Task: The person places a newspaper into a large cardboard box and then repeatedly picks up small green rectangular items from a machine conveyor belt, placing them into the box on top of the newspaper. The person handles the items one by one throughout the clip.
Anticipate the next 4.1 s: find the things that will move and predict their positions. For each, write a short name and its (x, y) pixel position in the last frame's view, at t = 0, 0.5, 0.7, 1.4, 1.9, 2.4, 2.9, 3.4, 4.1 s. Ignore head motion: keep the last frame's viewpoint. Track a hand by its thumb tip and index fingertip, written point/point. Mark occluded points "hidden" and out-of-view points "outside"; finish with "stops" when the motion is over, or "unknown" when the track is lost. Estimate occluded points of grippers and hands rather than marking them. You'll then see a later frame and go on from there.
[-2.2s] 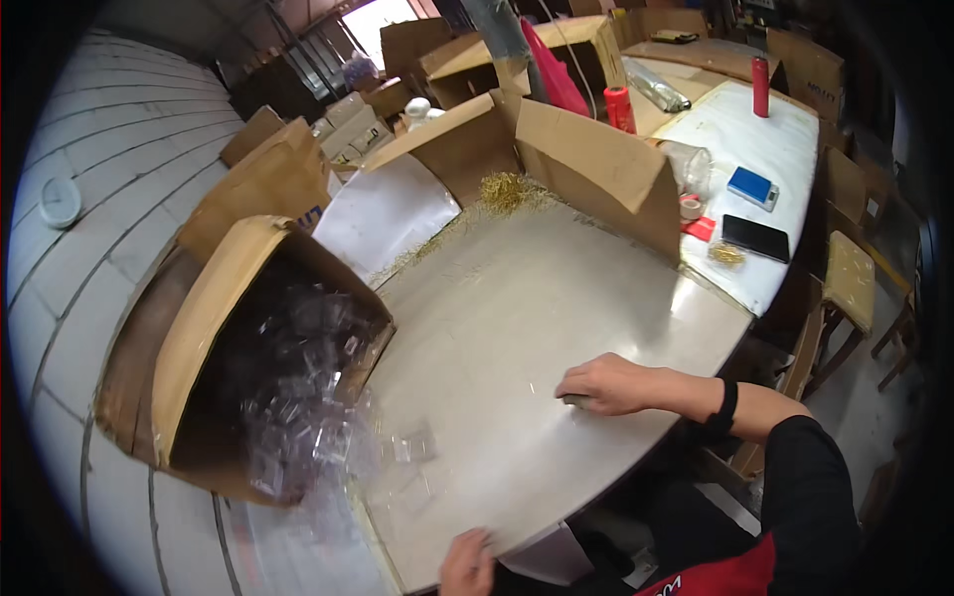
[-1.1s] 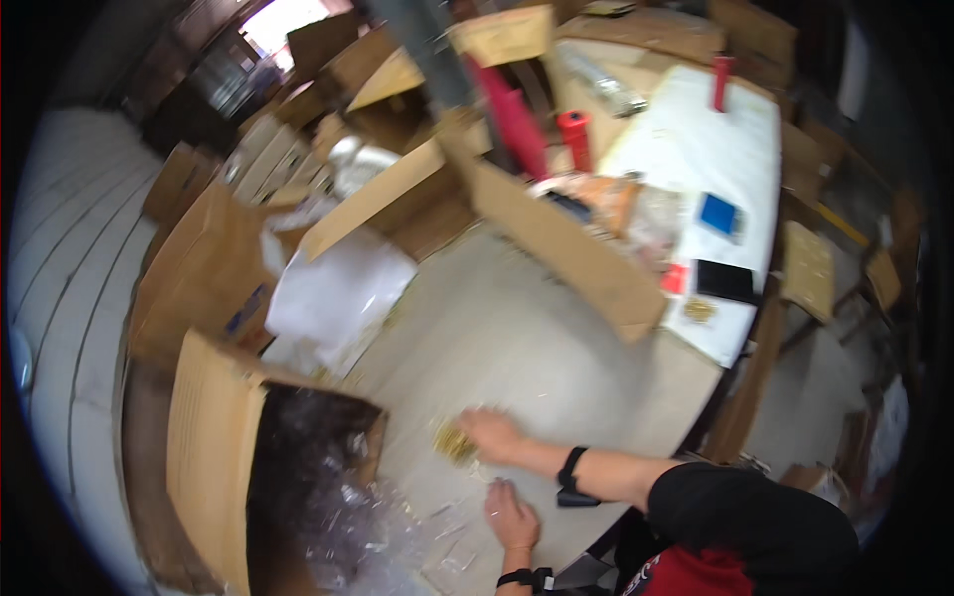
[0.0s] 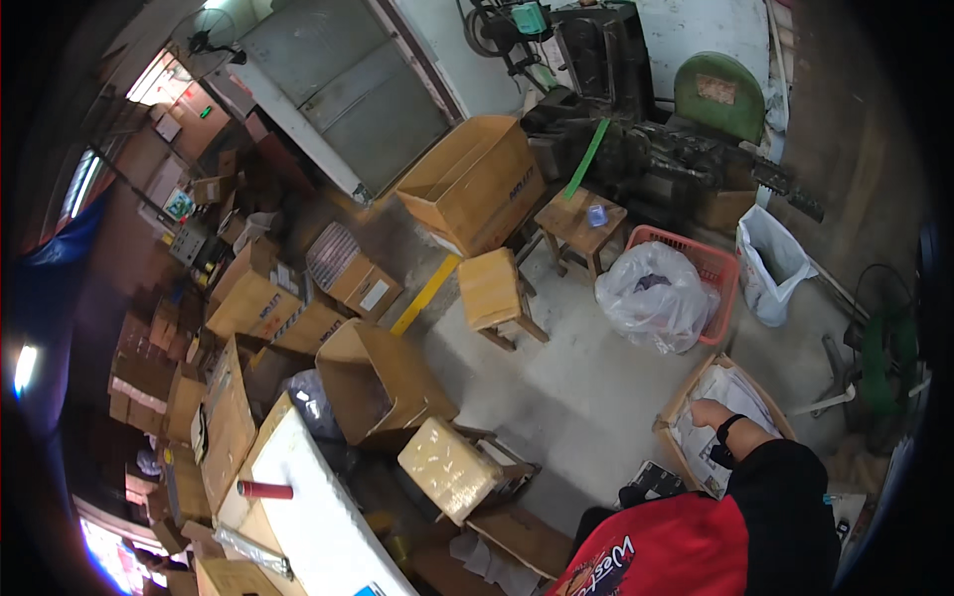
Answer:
small metal hand tool: hidden hidden hidden hidden hidden (574, 230) (575, 217) (576, 203) hidden
clear case of green clips: hidden hidden hidden hidden hidden (565, 227) (568, 219) (572, 214) (494, 134)
left hand: (444, 590)/(427, 589) (462, 403)/(460, 400) (495, 317)/(496, 318) (541, 213)/(545, 217) (547, 227)/(553, 230) (563, 214)/(575, 226) (569, 203)/(583, 210) (574, 198)/(583, 207) (495, 122)/(499, 129)
right hand: (696, 420)/(695, 418) (705, 407)/(708, 407) (679, 381)/(681, 384) (610, 233)/(616, 228) (605, 230)/(608, 229) (574, 227)/(574, 233) (580, 204)/(580, 194) (577, 206)/(579, 199) (623, 243)/(629, 244)

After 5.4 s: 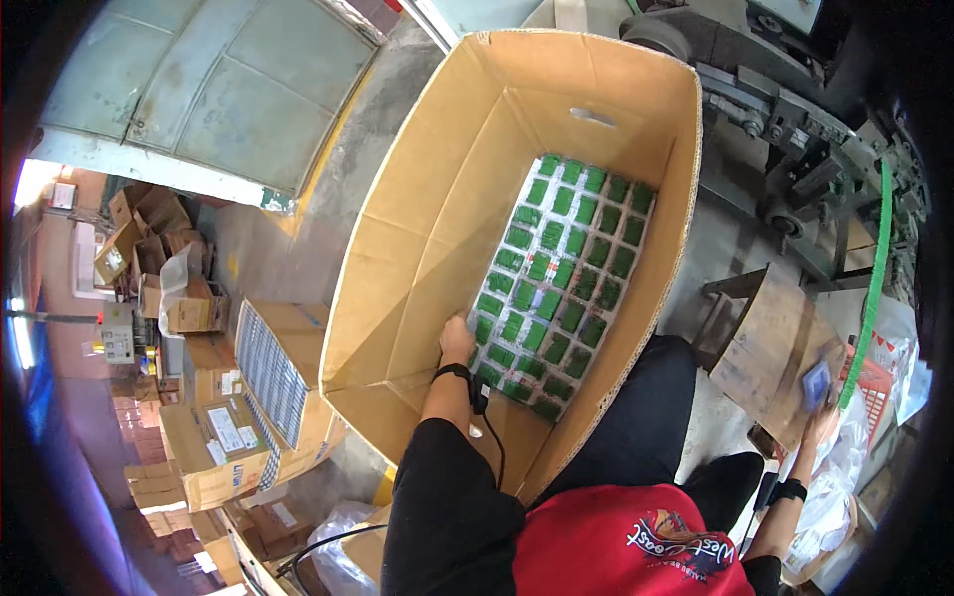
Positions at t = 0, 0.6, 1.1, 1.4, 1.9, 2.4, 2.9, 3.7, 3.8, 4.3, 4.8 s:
left hand: (468, 328)/(466, 318) (488, 337)/(465, 316) (491, 338)/(467, 321) (488, 327)/(460, 320) (481, 320)/(456, 335) (487, 336)/(474, 343) (491, 345)/(479, 349) (490, 349)/(482, 352) (487, 353)/(479, 354) (440, 224)/(439, 233) (378, 249)/(388, 232)
right hand: (824, 404)/(832, 392) (826, 399)/(833, 396) (828, 395)/(833, 397) (828, 395)/(832, 397) (826, 401)/(832, 398) (827, 398)/(832, 399) (827, 398)/(832, 399) (830, 398)/(833, 399) (829, 401)/(834, 391) (825, 394)/(833, 374) (801, 380)/(804, 373)

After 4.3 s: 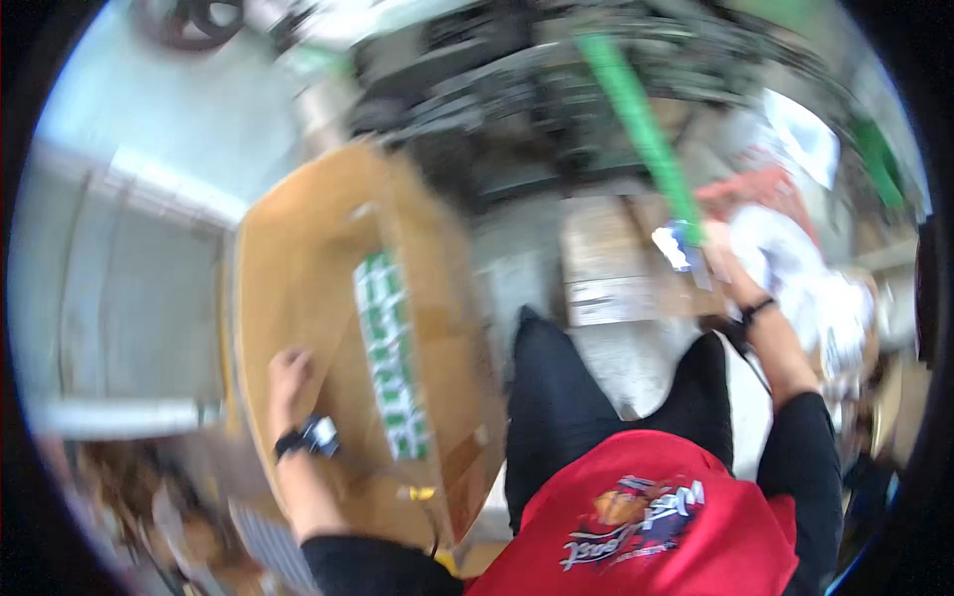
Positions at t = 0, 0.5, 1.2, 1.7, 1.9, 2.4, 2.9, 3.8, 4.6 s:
newspaper sheet: hidden (847, 330) (847, 330) (847, 330) (847, 330) (843, 329) (841, 329) (855, 330) (804, 394)
left hand: (306, 352)/(310, 360) (236, 377)/(243, 367) (651, 291)/(639, 271) (659, 345)/(646, 339) (666, 345)/(655, 340) (660, 355)/(648, 352) (668, 362)/(653, 360) (670, 372)/(662, 371) (656, 398)/(653, 391)
right hand: (714, 242)/(708, 222) (678, 254)/(679, 247) (793, 405)/(795, 400) (819, 379)/(820, 376) (819, 377)/(818, 376) (818, 385)/(818, 380) (817, 375)/(817, 376) (829, 373)/(829, 377) (742, 436)/(743, 438)

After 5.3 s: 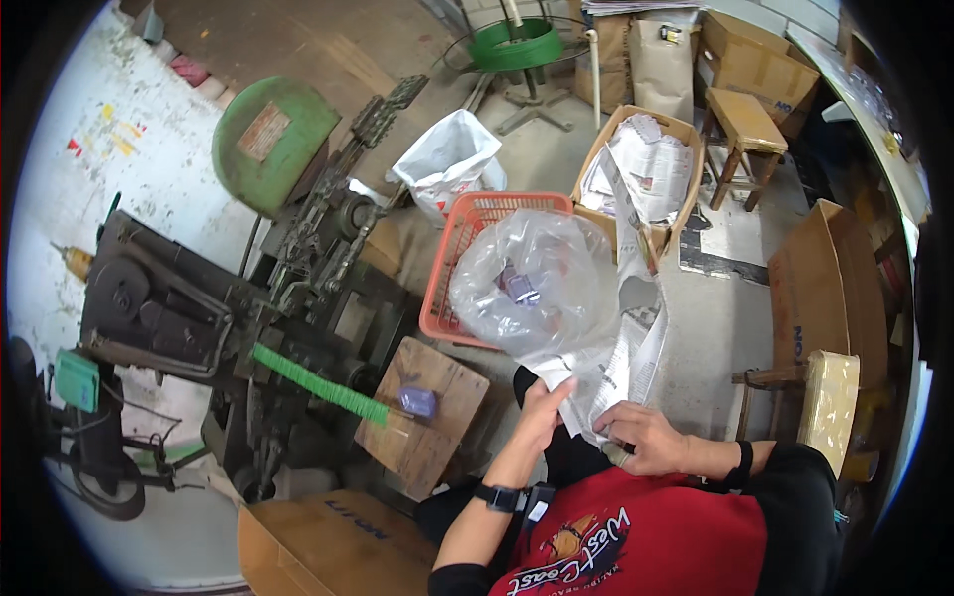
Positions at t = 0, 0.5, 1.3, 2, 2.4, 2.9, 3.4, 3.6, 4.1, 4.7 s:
newspaper sheet: (619, 343) (495, 377) (269, 562) (358, 580) (406, 579) (368, 571) (390, 564) (397, 562) (403, 562) (409, 562)
left hand: (574, 384)/(574, 372) (396, 469)/(360, 428) outside outside outside (380, 562)/(366, 562) (408, 539)/(390, 541) (408, 536)/(391, 538) (411, 539)/(393, 542) (404, 534)/(384, 537)
right hand: (611, 448)/(617, 442) (603, 466)/(602, 454) (581, 407)/(575, 404) (563, 391)/(562, 390) (554, 396)/(553, 395) (573, 368)/(572, 365) (572, 369)/(574, 366) (570, 369)/(571, 365) (574, 365)/(573, 361) (560, 391)/(559, 385)

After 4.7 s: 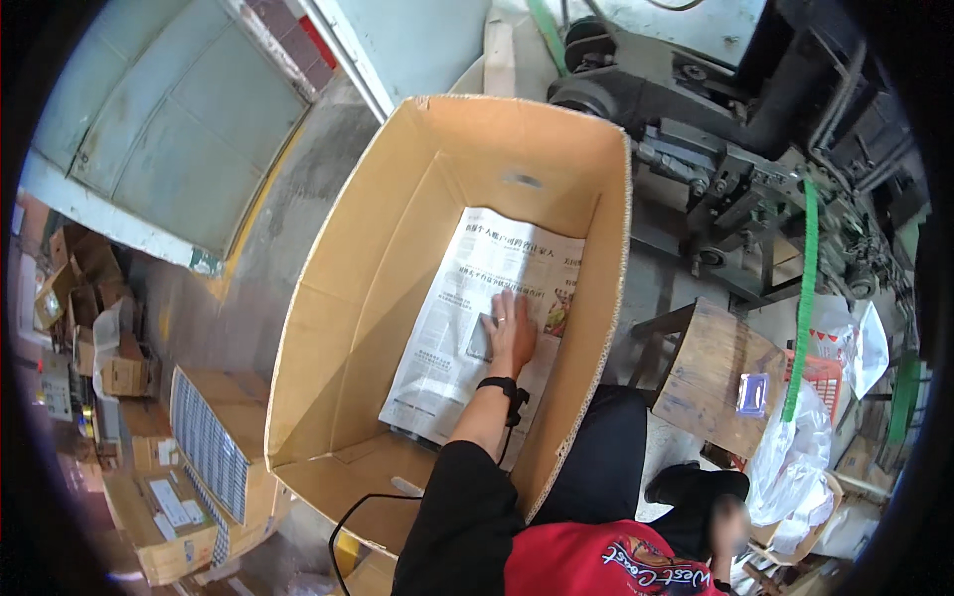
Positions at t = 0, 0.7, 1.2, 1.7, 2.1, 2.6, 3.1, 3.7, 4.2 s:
newspaper sheet: (484, 328) (491, 337) (494, 323) (505, 322) (509, 302) stops
left hand: (533, 324)/(521, 296) (492, 324)/(477, 297) (495, 311)/(482, 280) (440, 341)/(436, 326) (436, 302)/(431, 295) (788, 280)/(776, 248) (711, 434)/(704, 429) (729, 395)/(719, 407) (726, 399)/(720, 398)
right hand: (718, 506)/(720, 504) (714, 519)/(717, 514) (716, 515)/(718, 510) (713, 512)/(716, 508) (762, 465)/(763, 459) (747, 406)/(754, 397) (740, 392)/(743, 387) (736, 410)/(740, 405) (741, 413)/(743, 416)

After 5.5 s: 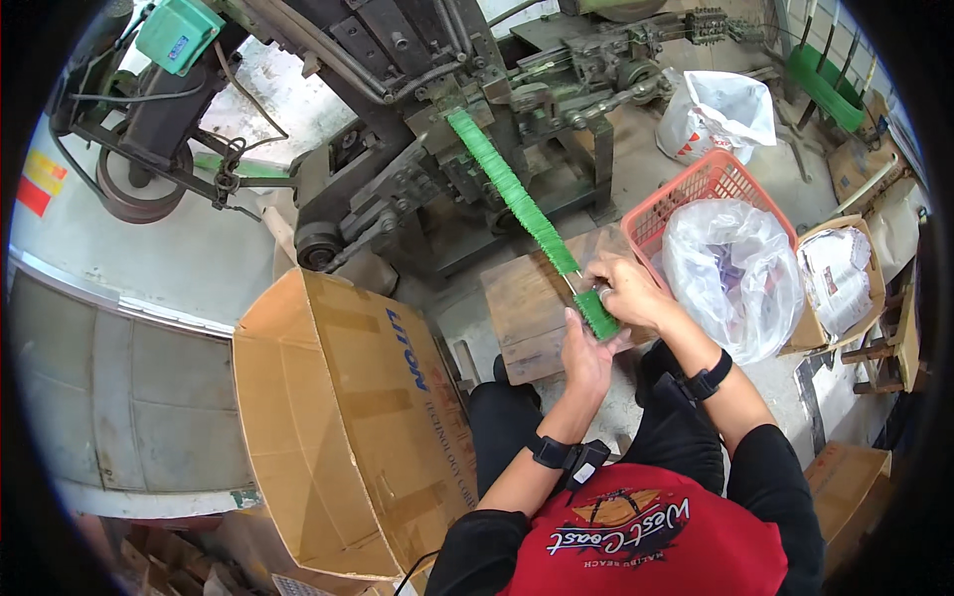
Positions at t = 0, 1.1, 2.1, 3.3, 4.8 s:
small metal hand tool: (593, 285) (687, 341) hidden (652, 255) (604, 292)
clear case of green clips: (596, 316) (630, 379) (384, 339) hidden hidden
left hand: (568, 310)/(593, 298) (612, 343)/(640, 353) (373, 336)/(377, 334) (329, 260)/(352, 240) (568, 302)/(597, 296)
right hand: (604, 291)/(587, 278) (694, 344)/(681, 320) (651, 283)/(650, 272) (640, 252)/(640, 253) (611, 300)/(593, 292)

